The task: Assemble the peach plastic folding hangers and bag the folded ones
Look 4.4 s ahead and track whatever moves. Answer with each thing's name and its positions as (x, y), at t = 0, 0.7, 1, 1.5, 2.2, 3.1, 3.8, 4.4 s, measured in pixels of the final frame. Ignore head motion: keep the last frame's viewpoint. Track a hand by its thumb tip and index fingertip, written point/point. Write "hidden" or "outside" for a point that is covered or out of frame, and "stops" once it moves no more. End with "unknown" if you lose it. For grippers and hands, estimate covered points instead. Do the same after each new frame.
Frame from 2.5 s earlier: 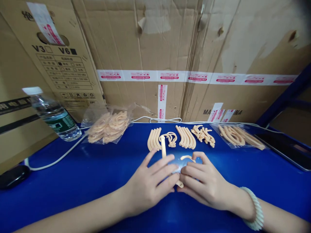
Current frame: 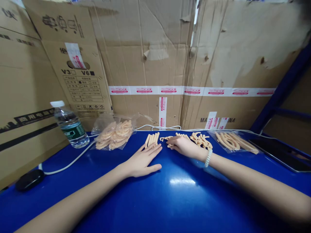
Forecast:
left hand: (162, 168)/(163, 149) (160, 165)/(162, 148) (160, 165)/(162, 148) (159, 160)/(160, 146) (156, 155)/(157, 146) (156, 155)/(157, 147) (151, 151)/(153, 142) (148, 154)/(150, 146)
right hand: (172, 147)/(166, 146) (179, 154)/(179, 139) (197, 146)/(192, 135) (202, 142)/(198, 133) (210, 137)/(208, 137) (214, 132)/(217, 134) (212, 132)/(213, 135) (183, 144)/(180, 142)

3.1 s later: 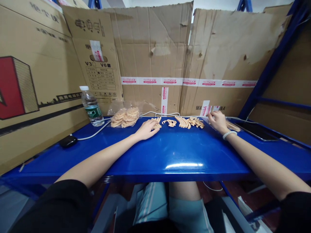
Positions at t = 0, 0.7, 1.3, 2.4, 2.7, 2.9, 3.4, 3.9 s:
peach plastic hanger arm: hidden (151, 124) (151, 124) (153, 115) (164, 129) (162, 128) (160, 129) (161, 130)
peach plastic hanger hook: hidden hidden hidden (181, 118) (172, 133) (173, 130) (182, 124) (180, 125)
left hand: (159, 129)/(160, 124) (155, 126)/(156, 120) (153, 129)/(154, 123) (154, 116)/(156, 119) (167, 130)/(166, 121) (168, 130)/(165, 125) (169, 131)/(163, 130) (170, 132)/(165, 133)
right hand: (205, 115)/(208, 117) (203, 113)/(204, 116) (180, 122)/(178, 120) (184, 113)/(183, 116) (179, 126)/(178, 126) (179, 126)/(177, 128) (176, 134)/(177, 132) (176, 133)/(176, 134)

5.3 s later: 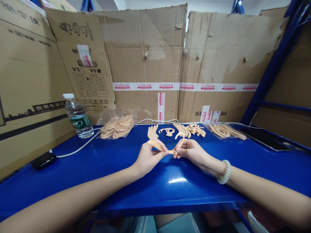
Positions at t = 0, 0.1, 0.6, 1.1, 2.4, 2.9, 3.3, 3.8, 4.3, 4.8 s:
peach plastic hanger arm: (159, 146) (159, 146) (158, 144) (157, 141) (150, 139) (151, 139) (150, 140) (153, 142) stops
peach plastic hanger hook: (182, 139) (182, 139) (181, 138) (178, 138) (168, 135) (169, 135) (168, 137) (164, 142) (162, 140) (162, 142)
peach plastic hanger arm: hidden hidden hidden (177, 128) (177, 131) (177, 137) (171, 132) (183, 136) (182, 137) (182, 138)
left hand: (169, 151)/(166, 152) (169, 151)/(166, 152) (168, 148)/(162, 146) (175, 153)/(166, 146) (171, 150)/(166, 146) (172, 151)/(166, 146) (171, 152)/(166, 147) (172, 155)/(166, 148) (172, 156)/(164, 148) (171, 157)/(163, 148)
right hand: (173, 151)/(177, 150) (173, 151)/(177, 149) (173, 149)/(176, 149) (171, 148)/(169, 145) (187, 124)/(183, 125) (181, 135)/(182, 134) (177, 143)/(177, 132) (175, 150)/(175, 146) stops

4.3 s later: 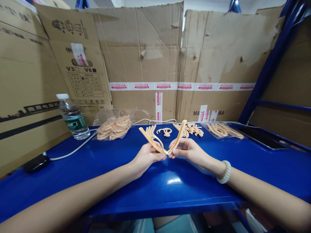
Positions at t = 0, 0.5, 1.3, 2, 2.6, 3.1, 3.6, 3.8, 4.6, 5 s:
peach plastic hanger arm: (151, 141) (152, 141) (152, 144) (154, 142) (158, 148) (156, 144) stops
peach plastic hanger hook: (159, 140) (159, 143) (163, 141) (171, 132) (169, 138) (168, 134) stops
peach plastic hanger arm: (179, 137) (179, 139) (177, 141) (183, 146) (184, 147) (182, 144) stops
left hand: (169, 157)/(161, 149) (168, 158)/(160, 149) (167, 161)/(159, 151) (154, 138)/(150, 139) (153, 150)/(154, 151) (148, 145)/(151, 146) (145, 139)/(148, 140) (142, 139)/(148, 138) (144, 139)/(150, 139) (143, 139)/(150, 139)
right hand: (171, 153)/(171, 148) (171, 153)/(171, 149) (169, 158)/(169, 154) (188, 146)/(190, 144) (190, 148)/(191, 148) (190, 145)/(190, 145) (193, 144)/(191, 145) stops

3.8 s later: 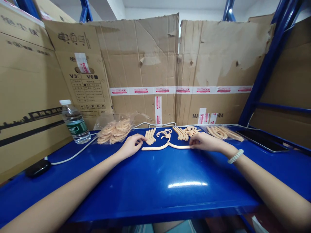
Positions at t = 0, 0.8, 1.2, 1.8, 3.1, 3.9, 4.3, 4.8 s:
peach plastic hanger arm: (146, 136) (146, 136) (146, 136) (144, 138) (151, 146) (152, 154) (152, 146) (152, 146)
peach plastic hanger hook: hidden hidden hidden (169, 132) (177, 136) (174, 140) (175, 140) (169, 141)
left hand: (141, 142)/(147, 141) (143, 143)/(149, 142) (143, 143)/(149, 142) (144, 143)/(148, 145) (162, 153)/(157, 148) (164, 157)/(158, 158) (164, 153)/(157, 148) (167, 159)/(160, 153)
right hand: (192, 147)/(191, 148) (191, 147)/(191, 148) (191, 146)/(191, 148) (176, 136)/(173, 135) (171, 147)/(172, 145) (169, 153)/(172, 152) (167, 154)/(173, 152) (173, 135)/(169, 140)

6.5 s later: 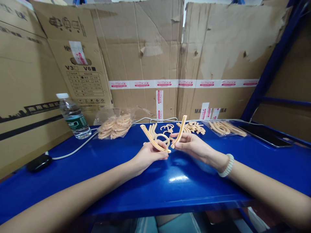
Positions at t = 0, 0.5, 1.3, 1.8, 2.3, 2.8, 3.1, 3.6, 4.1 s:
peach plastic hanger arm: (153, 142) (150, 144) (152, 140) (151, 140) (151, 138) (148, 137) (157, 139) (159, 150) (162, 149)
peach plastic hanger hook: (166, 138) (161, 148) (167, 138) (168, 137) (168, 133) (166, 130) (171, 127) (169, 138) (174, 137)
peach plastic hanger arm: (180, 133) (177, 136) (178, 135) (178, 135) (181, 136) (182, 136) (184, 140) (183, 149) (185, 148)
left hand: (172, 155)/(167, 151) (171, 160)/(168, 152) (172, 156)/(167, 151) (171, 154)/(167, 148) (169, 152)/(166, 146) (166, 147)/(162, 143) (152, 133)/(150, 134) (162, 152)/(162, 144) (158, 150)/(161, 147)
right hand: (174, 146)/(171, 136) (173, 151)/(167, 142) (174, 149)/(169, 141) (174, 148)/(169, 141) (173, 150)/(170, 143) (175, 142)/(175, 140) (191, 141)/(193, 139) (188, 150)/(186, 143) (192, 151)/(190, 146)

